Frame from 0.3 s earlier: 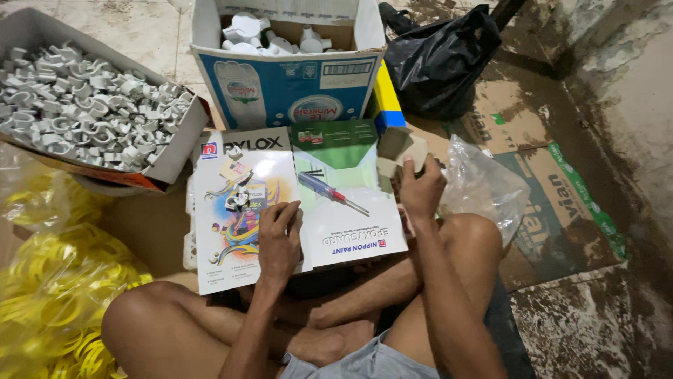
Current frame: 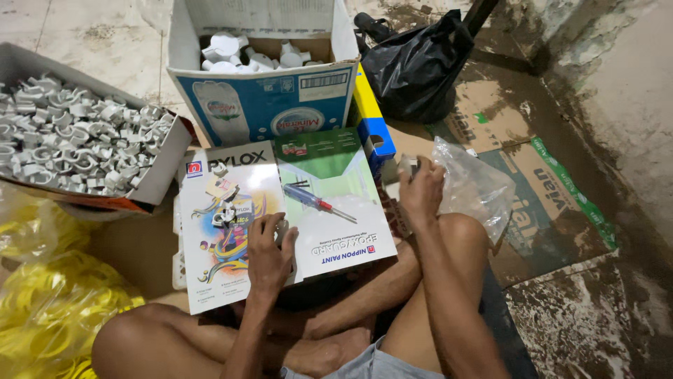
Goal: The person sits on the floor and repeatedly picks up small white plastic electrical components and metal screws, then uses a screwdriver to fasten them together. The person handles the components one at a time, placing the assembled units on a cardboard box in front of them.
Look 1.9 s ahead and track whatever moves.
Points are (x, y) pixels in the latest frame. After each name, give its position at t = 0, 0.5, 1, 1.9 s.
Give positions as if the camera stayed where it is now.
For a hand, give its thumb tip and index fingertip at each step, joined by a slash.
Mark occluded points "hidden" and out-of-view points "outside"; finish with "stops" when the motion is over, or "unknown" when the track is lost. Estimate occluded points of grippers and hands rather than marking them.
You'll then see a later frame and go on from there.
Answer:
small cardboard screw box: (409, 168) (403, 194) stops
small white plastic clamp: (281, 231) (281, 240) (287, 250) (298, 257)
small dark metal screw: (300, 182) (300, 182) (309, 180) (313, 248)
left hand: (293, 228)/(284, 215) (298, 233)/(292, 222) (301, 245)/(299, 234) (311, 258)/(308, 248)
right hand: (400, 172)/(418, 158) (308, 185)/(308, 180) (312, 186)/(317, 183) (319, 246)/(315, 244)

